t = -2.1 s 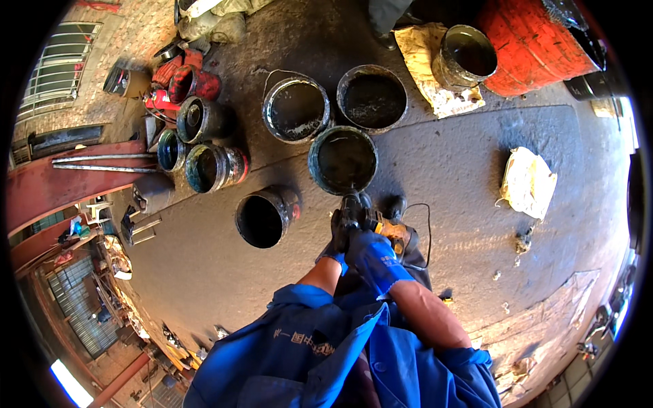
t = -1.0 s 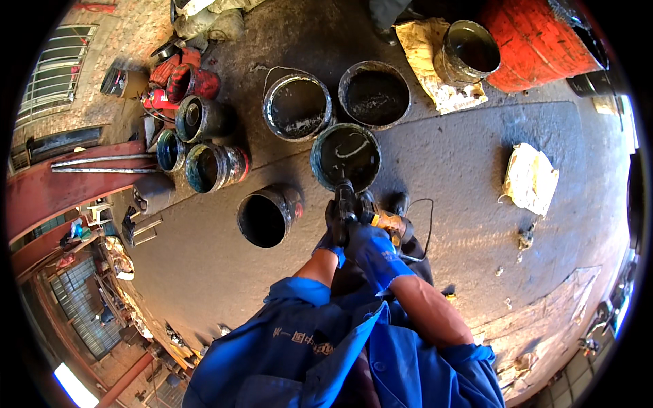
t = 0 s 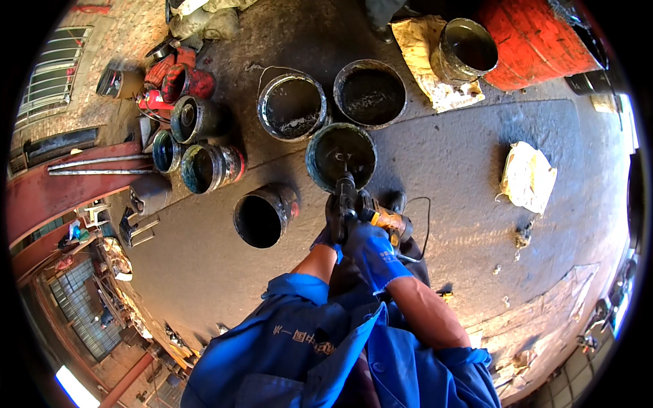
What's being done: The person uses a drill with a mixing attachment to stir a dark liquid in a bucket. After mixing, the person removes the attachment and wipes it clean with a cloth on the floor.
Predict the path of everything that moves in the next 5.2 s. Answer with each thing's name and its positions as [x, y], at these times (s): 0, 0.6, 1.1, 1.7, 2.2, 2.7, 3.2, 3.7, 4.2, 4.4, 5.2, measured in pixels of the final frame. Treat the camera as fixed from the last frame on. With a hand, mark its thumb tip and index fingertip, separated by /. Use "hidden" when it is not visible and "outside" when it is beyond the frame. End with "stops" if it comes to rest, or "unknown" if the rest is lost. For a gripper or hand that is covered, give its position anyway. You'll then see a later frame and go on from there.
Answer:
power drill with mixing paddle: [349, 201] [349, 205] [361, 210] [366, 210] [355, 211] [345, 206] [348, 203] [348, 203] [352, 204] [353, 206] [355, 219]
left hand: [336, 193]/[349, 189] [336, 199]/[348, 192] [357, 205]/[365, 194] [356, 204]/[366, 197] [337, 206]/[354, 194] [325, 200]/[344, 191] [331, 197]/[349, 190] [332, 197]/[349, 190] [334, 198]/[353, 193] [340, 201]/[354, 193] [341, 203]/[346, 203]
right hand: [350, 245]/[353, 237] [348, 250]/[352, 243] [360, 250]/[363, 244] [363, 252]/[365, 245] [358, 255]/[360, 249] [354, 246]/[353, 236] [351, 246]/[353, 239] [349, 246]/[353, 238] [354, 244]/[356, 238] [356, 247]/[358, 239] [371, 258]/[372, 246]

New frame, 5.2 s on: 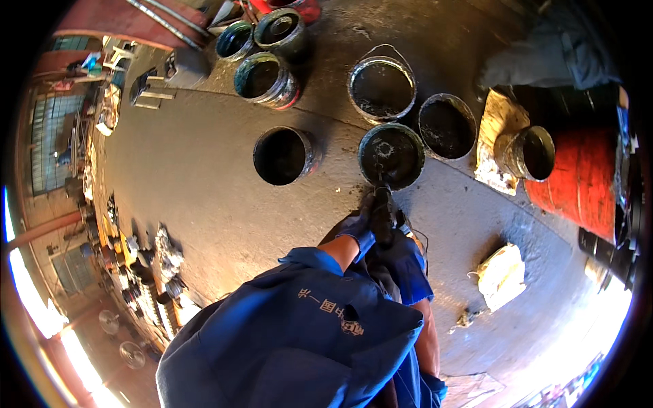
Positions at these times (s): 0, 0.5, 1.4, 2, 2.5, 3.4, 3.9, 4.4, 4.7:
power drill with mixing paddle: [383, 213] [389, 223] [405, 246] [422, 270] [428, 278] [434, 279] [429, 277] [447, 273] [465, 262]
left hand: [373, 193]/[378, 196] [385, 198]/[382, 213] [392, 216]/[407, 231] [419, 237]/[427, 243] [426, 247]/[431, 256] [435, 253]/[440, 264] [429, 254]/[435, 264] [450, 255]/[453, 267] [473, 237]/[475, 244]
right hand: [382, 253]/[387, 244] [396, 280]/[401, 271] [410, 302]/[414, 294] [422, 319]/[425, 311] [428, 326]/[429, 317] [429, 327]/[436, 314] [425, 328]/[433, 309] [432, 330]/[444, 311] [449, 313]/[453, 305]

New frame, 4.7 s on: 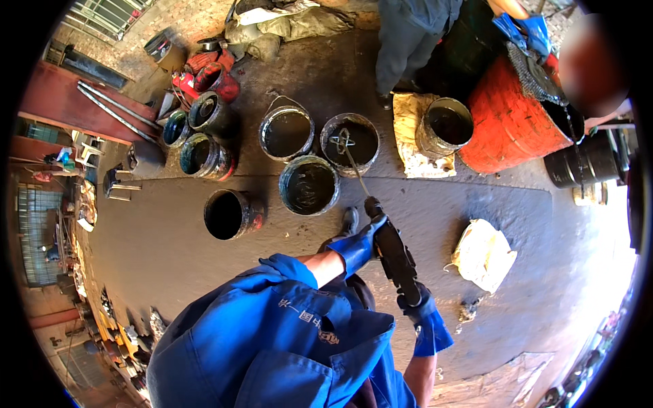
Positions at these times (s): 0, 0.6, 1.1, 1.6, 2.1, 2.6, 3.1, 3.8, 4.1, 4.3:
power drill with mixing paddle: [389, 242] [373, 184] [358, 171] [359, 177] [368, 168] [371, 161] [369, 158] stops
left hand: [384, 215]/[393, 222] [370, 170]/[371, 181] [352, 163]/[349, 173] [349, 170]/[351, 174] [358, 166]/[359, 170] [359, 150]/[361, 162] stops
right hand: [397, 298]/[400, 290] [379, 212]/[385, 212] [358, 180]/[366, 180] [361, 187]/[362, 188] [371, 179]/[370, 180] [383, 180]/[386, 177] [376, 177]/[381, 177] stops

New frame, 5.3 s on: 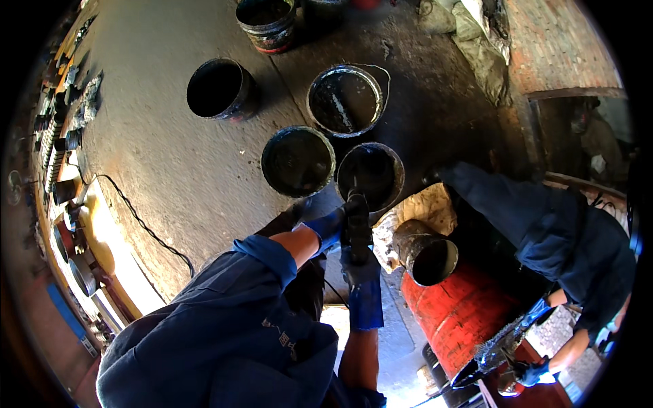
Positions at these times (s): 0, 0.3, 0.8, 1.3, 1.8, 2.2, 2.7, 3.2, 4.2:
power drill with mixing paddle: [357, 221] [357, 218] [359, 220] [360, 221] [357, 229] [343, 238] [328, 247] [300, 249] [245, 258]
left hand: [359, 200]/[350, 214] [361, 195]/[350, 212] [363, 198]/[354, 213] [366, 201]/[356, 217] [356, 218]/[351, 226] [350, 219]/[341, 232] [339, 223]/[324, 236] [316, 232]/[301, 241] [256, 251]/[257, 261]
right hand: [339, 256]/[348, 254] [339, 251]/[347, 249] [341, 249]/[351, 246] [344, 251]/[351, 248] [347, 267]/[353, 264] [325, 266]/[335, 259] [306, 271]/[316, 270] [271, 267]/[276, 267] [204, 269]/[213, 266]

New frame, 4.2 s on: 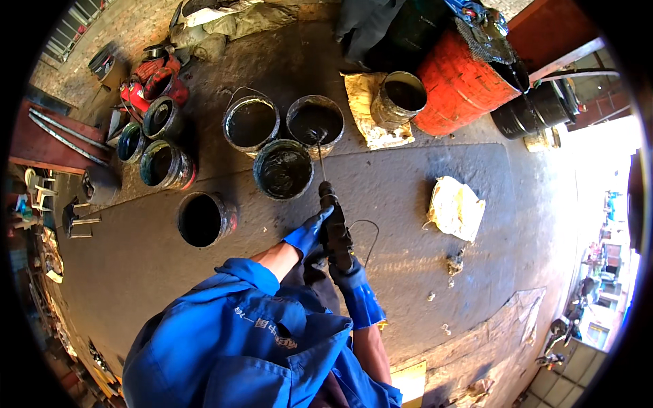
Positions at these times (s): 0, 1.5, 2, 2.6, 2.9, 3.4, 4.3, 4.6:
power drill with mixing paddle: [334, 221] [337, 297] [352, 324] [414, 330] [430, 310] [433, 278] [423, 266] [422, 266]
left hand: [330, 208]/[341, 214] [324, 259]/[332, 266] [348, 291]/[345, 300] [414, 303]/[407, 310] [430, 292]/[424, 298] [427, 274]/[422, 278] [417, 267]/[414, 266] [418, 268]/[413, 266]
right hand: [331, 266]/[332, 257] [331, 325]/[331, 316] [328, 352]/[333, 347] [371, 347]/[375, 343] [386, 328]/[390, 325] [398, 325]/[401, 325] [427, 292]/[427, 288] [434, 287]/[434, 284]

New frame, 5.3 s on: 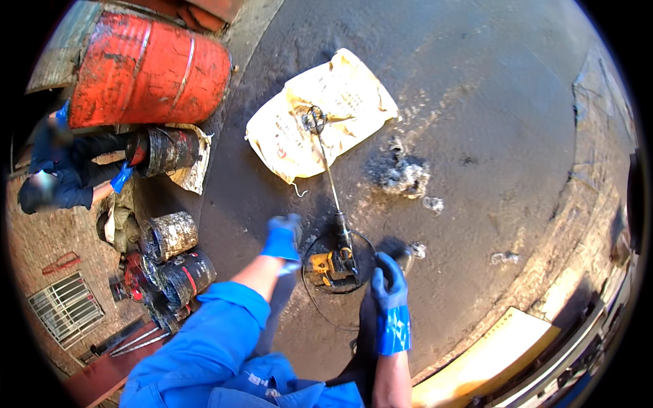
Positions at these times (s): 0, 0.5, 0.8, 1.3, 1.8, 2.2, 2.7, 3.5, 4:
power drill with mixing paddle: [342, 252] [342, 252] [342, 252] [342, 252] [342, 252] [340, 246] [343, 227] stops
left hand: [296, 220]/[298, 222] [202, 307]/[207, 314] [241, 305]/[252, 311] [380, 214]/[381, 216] [501, 273]/[497, 272] [362, 217]/[344, 216] [348, 201]/[339, 204] [349, 201]/[350, 205] [349, 201]/[350, 203]
right hand: [379, 272]/[383, 257] [513, 291]/[518, 274] [512, 212]/[509, 198] [409, 171]/[409, 170] [476, 224]/[473, 220] [371, 120]/[386, 119] [330, 108]/[324, 98] [338, 102]/[337, 99] [332, 115]/[332, 114]

